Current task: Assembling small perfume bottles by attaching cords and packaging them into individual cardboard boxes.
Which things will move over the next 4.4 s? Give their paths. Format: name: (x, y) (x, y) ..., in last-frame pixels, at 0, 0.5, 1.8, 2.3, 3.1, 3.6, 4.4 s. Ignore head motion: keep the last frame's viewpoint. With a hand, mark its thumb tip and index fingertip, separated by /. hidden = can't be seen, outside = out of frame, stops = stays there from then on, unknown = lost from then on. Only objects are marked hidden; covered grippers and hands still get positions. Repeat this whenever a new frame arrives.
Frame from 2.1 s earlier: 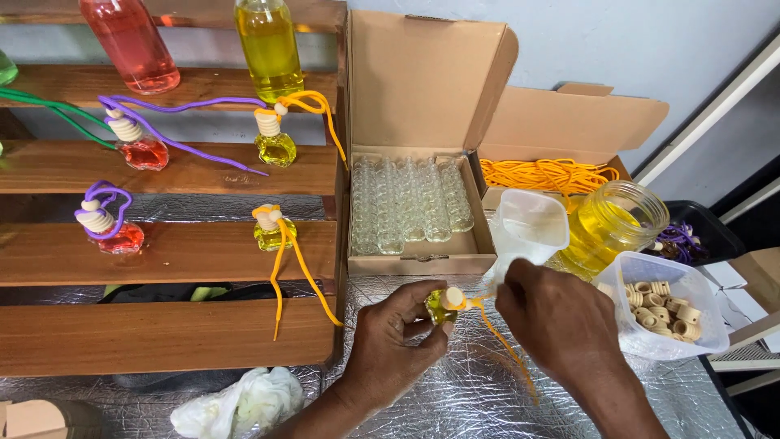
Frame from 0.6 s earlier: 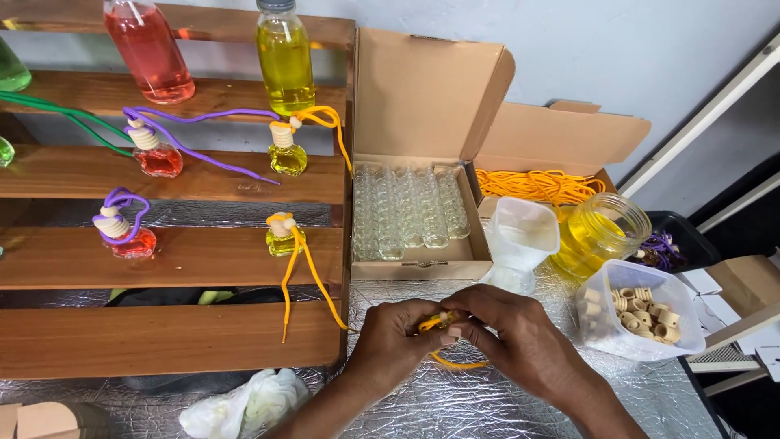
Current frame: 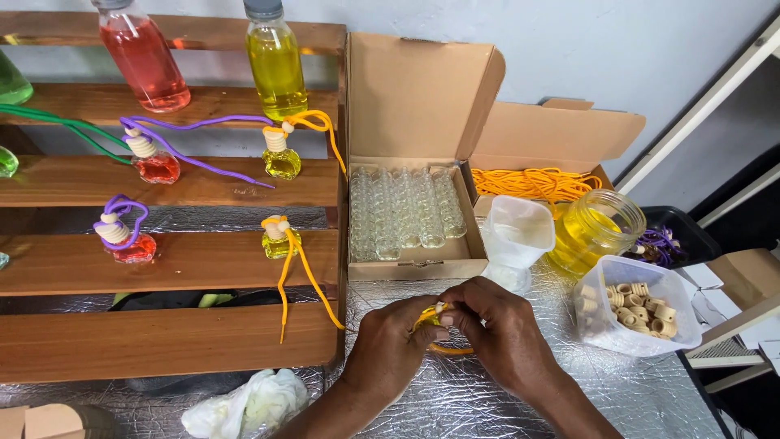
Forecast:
left hand: (445, 328)/(445, 297) (421, 305)/(434, 288) (434, 320)/(448, 305) (438, 327)/(443, 292) (430, 316)/(439, 289) (426, 310)/(442, 282) (417, 330)/(455, 285)
right hand: (444, 314)/(442, 306) (444, 314)/(432, 310) (446, 308)/(443, 298) (446, 310)/(445, 300) (447, 316)/(442, 300) (450, 304)/(436, 281) (431, 298)/(427, 269)

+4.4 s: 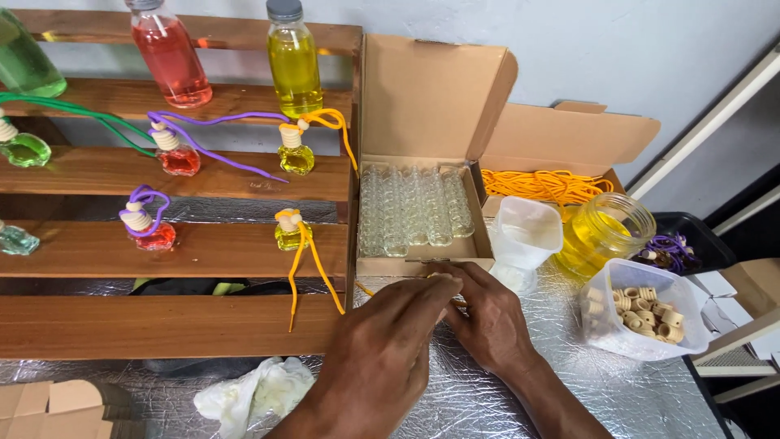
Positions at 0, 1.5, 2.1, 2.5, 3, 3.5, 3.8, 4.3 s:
small brown folding cardboard box: (43, 415) outside outside (467, 419) (468, 408) outside (466, 428) outside
left hand: (418, 325)/(456, 281) (52, 428)/(58, 430) outside (338, 433)/(360, 426) (390, 434)/(394, 408) outside/(410, 386) (435, 378)/(435, 345) (433, 376)/(437, 361)
right hand: (434, 295)/(431, 267) outside outside/(434, 373) (548, 422)/(510, 401) (564, 413)/(538, 386) (517, 386)/(513, 379) (489, 369)/(487, 348) (501, 410)/(460, 391)

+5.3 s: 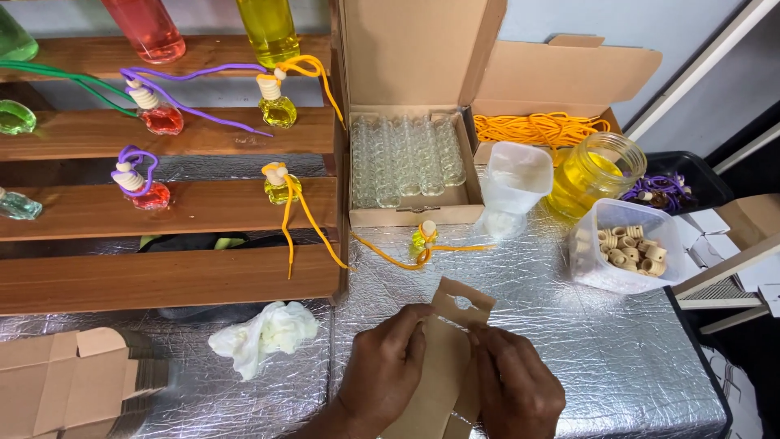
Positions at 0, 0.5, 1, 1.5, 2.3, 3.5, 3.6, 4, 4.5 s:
small brown folding cardboard box: (444, 368) (444, 365) (436, 363) (433, 377) (427, 379) (429, 378) (428, 379) (413, 360) (420, 333)
left hand: (418, 329)/(429, 309) (410, 336)/(429, 308) (403, 325)/(417, 305) (407, 332)/(419, 307) (403, 327)/(423, 318) (411, 324)/(420, 308) (410, 323)/(420, 308) (405, 319)/(412, 302) (389, 318)/(407, 295)
right hand: (476, 338)/(475, 332) (490, 346)/(500, 304) (471, 348)/(489, 288) (465, 351)/(450, 322) (445, 331)/(441, 310) (444, 336)/(439, 295) (442, 348)/(443, 288) (408, 375)/(424, 286) (440, 372)/(411, 282)

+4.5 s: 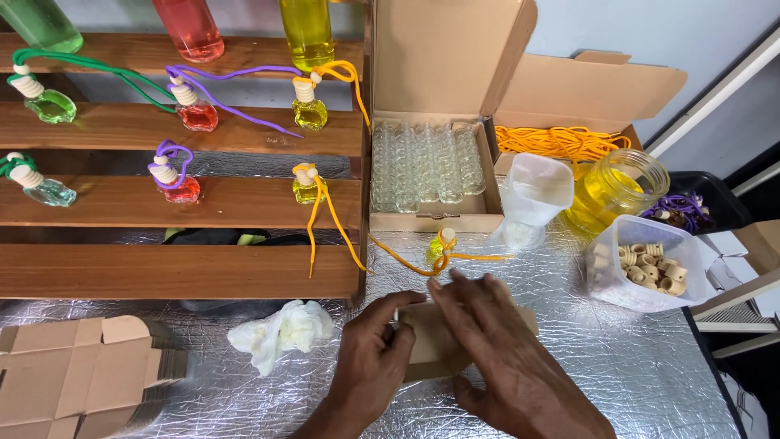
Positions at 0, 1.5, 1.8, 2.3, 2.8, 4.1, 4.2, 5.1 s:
small yellow perfume bottle with wooden cap and orange cord: (441, 248) (438, 243) (439, 239) (440, 243) (496, 277) (390, 369) stops
small brown folding cardboard box: (439, 339) (409, 329) stops
left hand: (407, 322)/(425, 300) (419, 365)/(384, 329) (410, 365)/(385, 329) (402, 359)/(382, 324) (405, 366)/(389, 324) (387, 348)/(387, 318) (385, 352)/(387, 318) (378, 345)/(383, 321)
right hand: (456, 379)/(434, 288) (444, 252)/(459, 224) (432, 244)/(447, 231) (433, 248)/(442, 228) (493, 301)/(506, 257) (444, 401)/(440, 390) (431, 373)/(423, 356) (464, 350)/(458, 339)

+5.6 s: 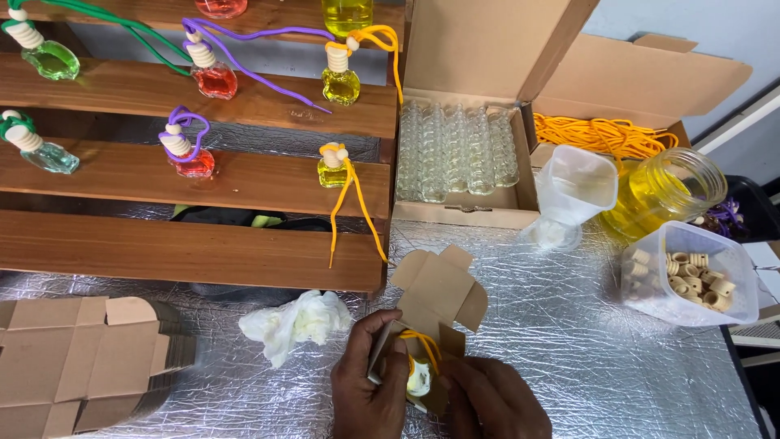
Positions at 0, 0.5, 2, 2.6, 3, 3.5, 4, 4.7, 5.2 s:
small yellow perfume bottle with wooden cap and orange cord: (414, 376) (411, 371) (408, 367) (396, 361) (397, 364) (397, 367) (396, 366) (400, 362) (435, 343)
small brown folding cardboard box: (428, 332) (423, 324) (416, 323) (412, 319) (415, 321) (415, 322) (411, 323) (418, 323) (449, 303)
left hand: (398, 346)/(404, 319) (395, 343)/(390, 313) (399, 340)/(392, 312) (403, 337)/(392, 308) (399, 339)/(394, 314) (400, 342)/(393, 316) (398, 341)/(390, 313) (400, 338)/(395, 312) (432, 319)/(425, 293)
right hand: (450, 377)/(444, 362) (466, 366)/(473, 337) (451, 381)/(437, 364) (413, 370)/(406, 351) (419, 378)/(409, 364) (422, 340)/(421, 317) (440, 382)/(417, 356) (426, 392)/(419, 378) (467, 403)/(451, 372)

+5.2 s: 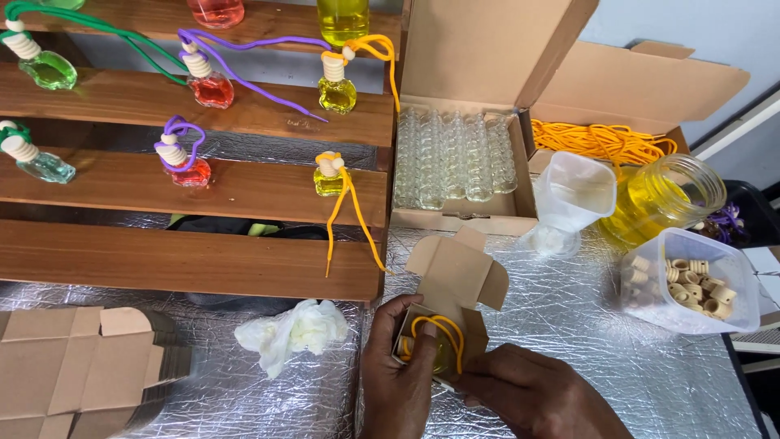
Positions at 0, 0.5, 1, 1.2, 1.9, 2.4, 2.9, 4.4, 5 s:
small yellow perfume bottle with wooden cap and orange cord: (433, 352) (435, 351) (435, 357) (436, 357) (440, 362) (436, 358) (439, 358) (446, 363) (446, 363)
left hand: (429, 327)/(423, 301) (433, 329)/(427, 304) (431, 333)/(426, 307) (431, 331)/(425, 307) (442, 335)/(443, 316) (436, 332)/(429, 306) (439, 334)/(432, 310) (482, 385)/(445, 319) (483, 385)/(444, 323)
right hand: (463, 415)/(448, 382) (442, 407)/(443, 388) (462, 362)/(469, 356) (475, 348)/(486, 325) (468, 339)/(466, 331) (454, 422)/(476, 327) (464, 365)/(468, 341) (488, 353)/(483, 328) (488, 346)/(535, 256)

